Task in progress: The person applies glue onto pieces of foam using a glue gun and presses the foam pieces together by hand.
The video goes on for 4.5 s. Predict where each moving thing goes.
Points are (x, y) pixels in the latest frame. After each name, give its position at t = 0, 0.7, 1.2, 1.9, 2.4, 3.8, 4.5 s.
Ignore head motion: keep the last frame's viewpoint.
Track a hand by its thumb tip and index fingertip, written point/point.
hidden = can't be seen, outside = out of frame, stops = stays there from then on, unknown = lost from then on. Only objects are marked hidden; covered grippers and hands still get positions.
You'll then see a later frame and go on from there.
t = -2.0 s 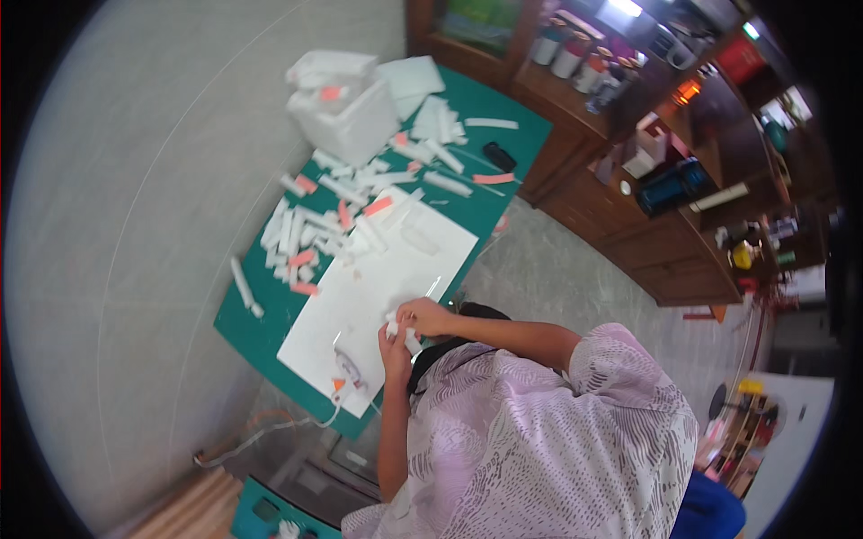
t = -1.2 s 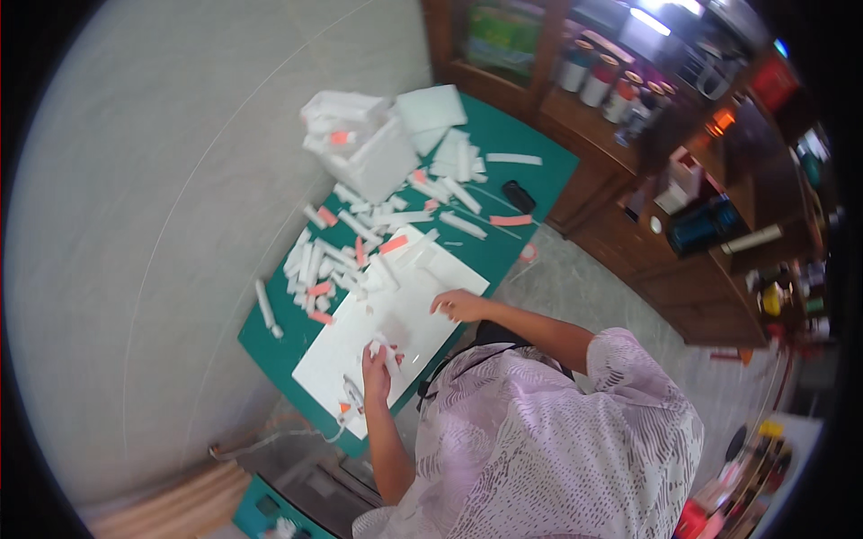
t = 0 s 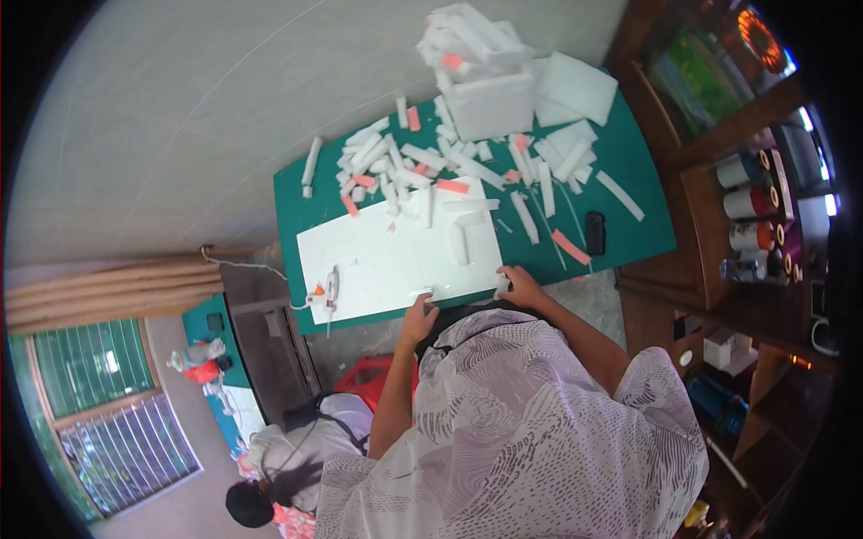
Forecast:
white foam bar: (460, 244) (460, 244) (460, 244) (473, 226) (466, 240) (401, 294) (385, 297)
left hand: (436, 309)/(430, 295) (422, 328)/(413, 319) (400, 319)/(393, 311) (461, 405)/(460, 403) (494, 384)/(493, 381) (367, 347)/(368, 338) (373, 303)/(371, 299)
right hand: (503, 287)/(503, 268) (508, 184)/(501, 163) (496, 263)/(490, 236) (481, 235)/(490, 213) (469, 237)/(478, 215) (418, 290)/(418, 288) (480, 266)/(474, 262)

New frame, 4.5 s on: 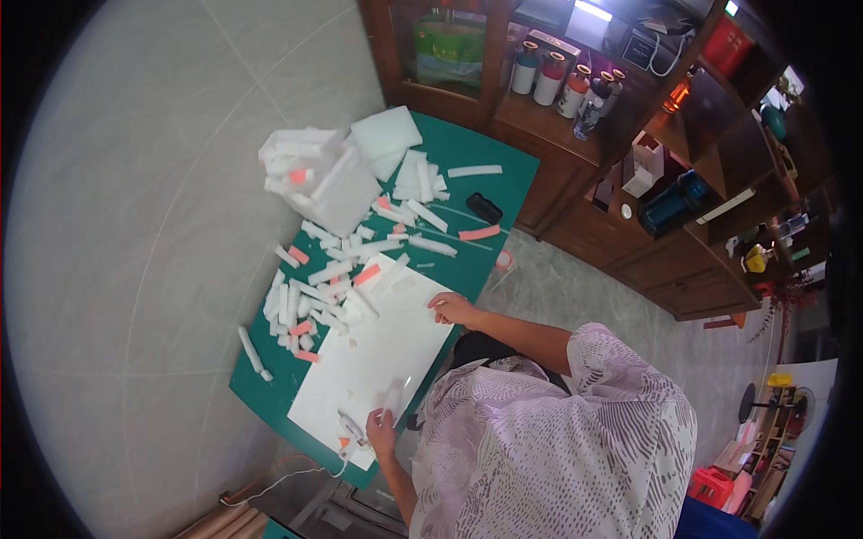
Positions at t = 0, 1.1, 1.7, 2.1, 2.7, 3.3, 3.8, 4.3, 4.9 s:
short white foam strip: hidden hidden hidden (296, 297) (405, 347) (395, 342) (435, 299) (417, 351) (376, 381)
thick white foam strip: hidden hidden hidden hidden (399, 345) (460, 259) (453, 286) (452, 327) (406, 305)
left hand: (389, 412)/(385, 412) (399, 344)/(395, 341) (304, 328)/(291, 318) (306, 310)/(287, 301) (429, 359)/(404, 338) (390, 331)/(398, 322) (426, 294)/(422, 283) (412, 339)/(415, 336) (385, 389)/(365, 380)
right hand: (434, 308)/(427, 310) (444, 240)/(443, 230) (500, 293)/(499, 286) (538, 358)/(538, 356) (412, 345)/(407, 335) (449, 235)/(430, 248) (444, 258)/(418, 267) (427, 316)/(423, 311) (427, 317)/(433, 292)

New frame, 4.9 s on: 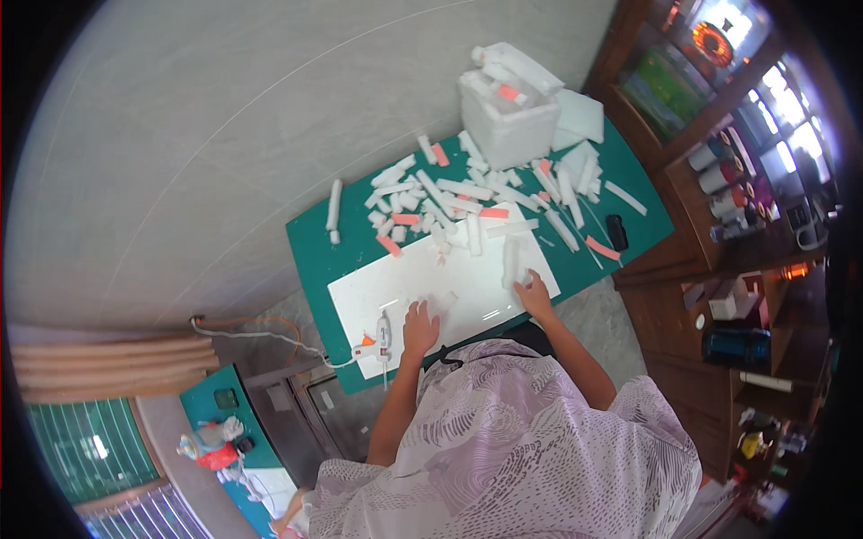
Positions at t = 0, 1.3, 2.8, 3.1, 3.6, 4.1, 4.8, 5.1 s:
long white foam strip: hidden hidden hidden hidden hidden (456, 237) (459, 232) (466, 263)
left hand: (435, 320)/(422, 302) (439, 315)/(431, 313) (440, 313)/(432, 312) (439, 313)/(433, 311) (441, 321)/(441, 314) (423, 309)/(419, 289) (467, 211)/(461, 208) (470, 272)/(464, 260)
right hand: (514, 284)/(531, 268) (492, 305)/(492, 281) (494, 301)/(493, 283) (495, 301)/(493, 283) (500, 302)/(499, 284) (494, 298)/(488, 282) (531, 292)/(522, 284) (540, 282)/(539, 278)

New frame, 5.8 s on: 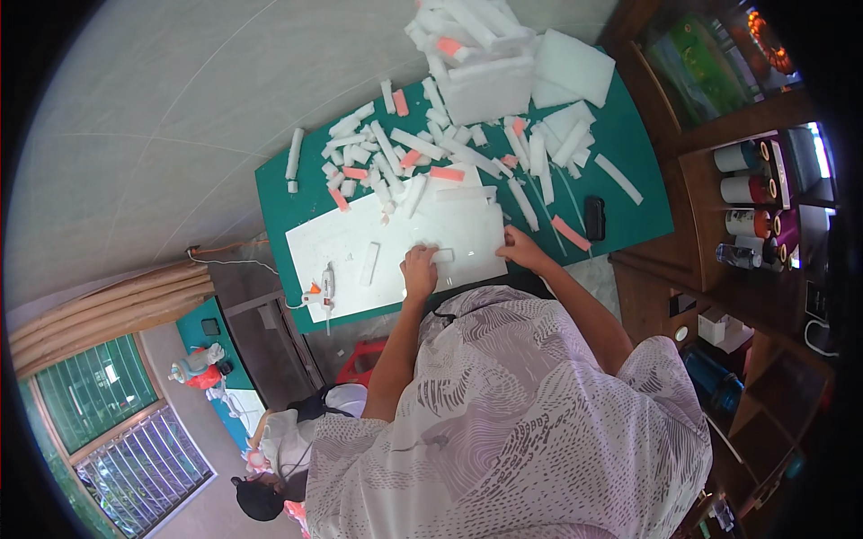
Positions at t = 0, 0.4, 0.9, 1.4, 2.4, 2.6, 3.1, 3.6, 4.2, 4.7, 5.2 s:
short white foam strip: (369, 263) (369, 263) (342, 236) (349, 237) stops
thick white foam strip: (496, 229) (477, 234) (437, 256) (428, 277) (403, 278) (362, 260) (394, 248) (402, 245) (419, 244) (451, 245) (434, 255)
long white foam strip: (437, 255) (431, 246) (416, 244) stops
small white foam block: hidden hidden hidden hidden (422, 269) (486, 239) (496, 234) (485, 224) (481, 203) (472, 224) (393, 275)
left hand: (431, 266)/(435, 250) (420, 263)/(416, 245) (378, 250)/(369, 228) (404, 277)/(408, 257) (394, 266)/(400, 251) (367, 265)/(356, 243) (398, 260)/(384, 239) (406, 257)/(395, 239) (421, 255)/(414, 237) (462, 254)/(441, 229) (396, 278)/(389, 274)
right hand: (496, 251)/(496, 237) (493, 249)/(485, 238) (455, 268)/(449, 260) (427, 269)/(423, 259) (436, 254)/(438, 257) (503, 224)/(504, 230) (503, 234)/(507, 228) (484, 237)/(489, 224) (488, 203)/(482, 194) (481, 225)/(475, 219) (503, 174)/(498, 158)

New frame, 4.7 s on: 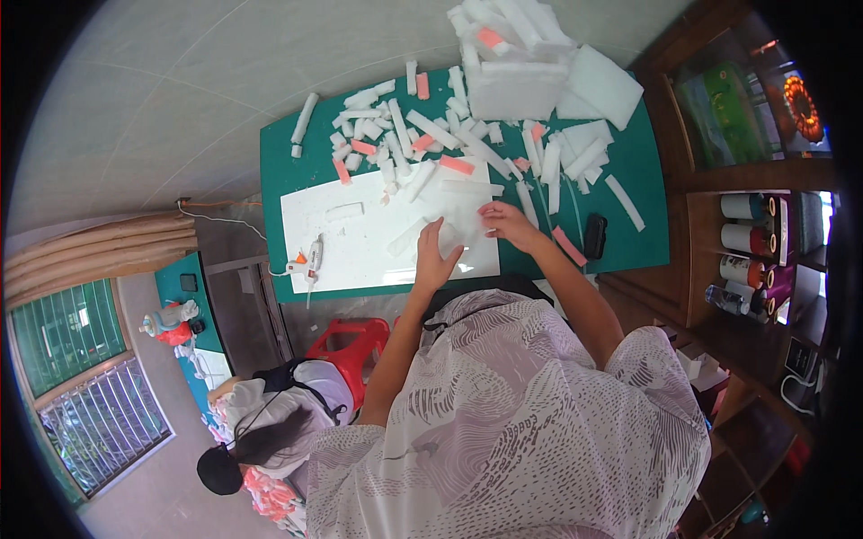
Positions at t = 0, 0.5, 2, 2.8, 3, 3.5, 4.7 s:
thick white foam strip: (449, 237) (432, 244) stops
small white foam block: (476, 220) (385, 258) stops
short white foam piece: hidden (514, 167) (467, 192) (365, 221) (351, 225) (355, 224) (390, 214)
left hand: (458, 248)/(442, 219) (386, 261)/(379, 256) (311, 267)/(305, 248) (314, 266)/(313, 252) (318, 270)/(322, 254) (315, 268)/(320, 258) (316, 271)/(316, 259)
right hand: (482, 222)/(478, 215) (513, 176)/(512, 159) (476, 195)/(472, 186) (373, 228)/(377, 218) (357, 234)/(361, 225) (357, 232)/(363, 224) (394, 224)/(400, 217)

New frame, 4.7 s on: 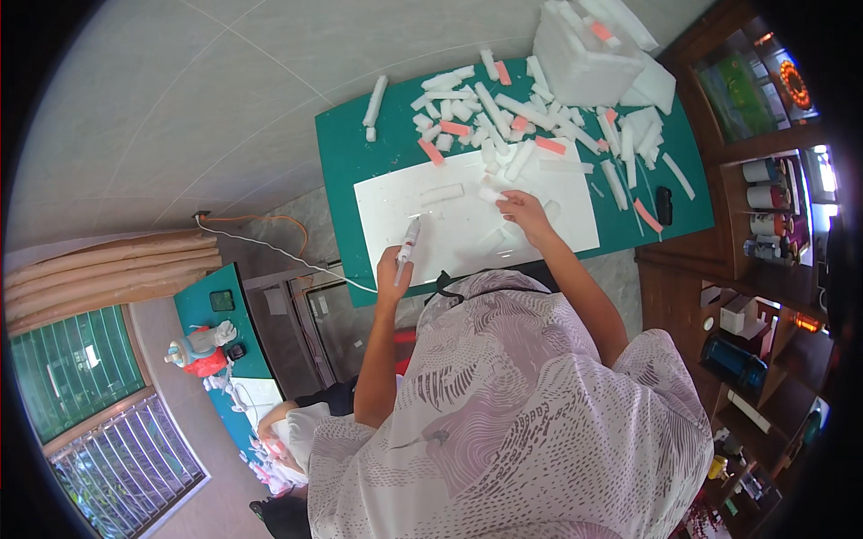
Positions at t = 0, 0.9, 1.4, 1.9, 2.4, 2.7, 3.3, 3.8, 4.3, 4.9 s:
long white foam strip: (502, 234) (502, 234) (520, 207) (540, 196) (545, 193) (550, 189) (554, 173) (541, 181) (510, 209) (499, 222)
short white foam piece: (491, 195) (550, 189) (549, 185) (558, 180) (563, 179) (568, 177) (584, 172) (567, 180) (523, 187) (507, 200)
left hand: (406, 264)/(404, 251) (475, 236)/(472, 216) (528, 214)/(521, 200) (552, 204)/(545, 187) (557, 206)/(552, 188) (558, 204)/(557, 184) (563, 191)/(567, 170) (545, 196)/(549, 177) (516, 218)/(514, 198) (499, 228)/(502, 216)
right hand: (500, 204)/(499, 199) (554, 191)/(554, 183) (552, 187)/(550, 181) (566, 181)/(564, 175) (569, 183)/(566, 174) (572, 182)/(567, 174) (586, 185)/(585, 171) (570, 193)/(570, 176) (553, 215)/(547, 173) (531, 213)/(522, 206)

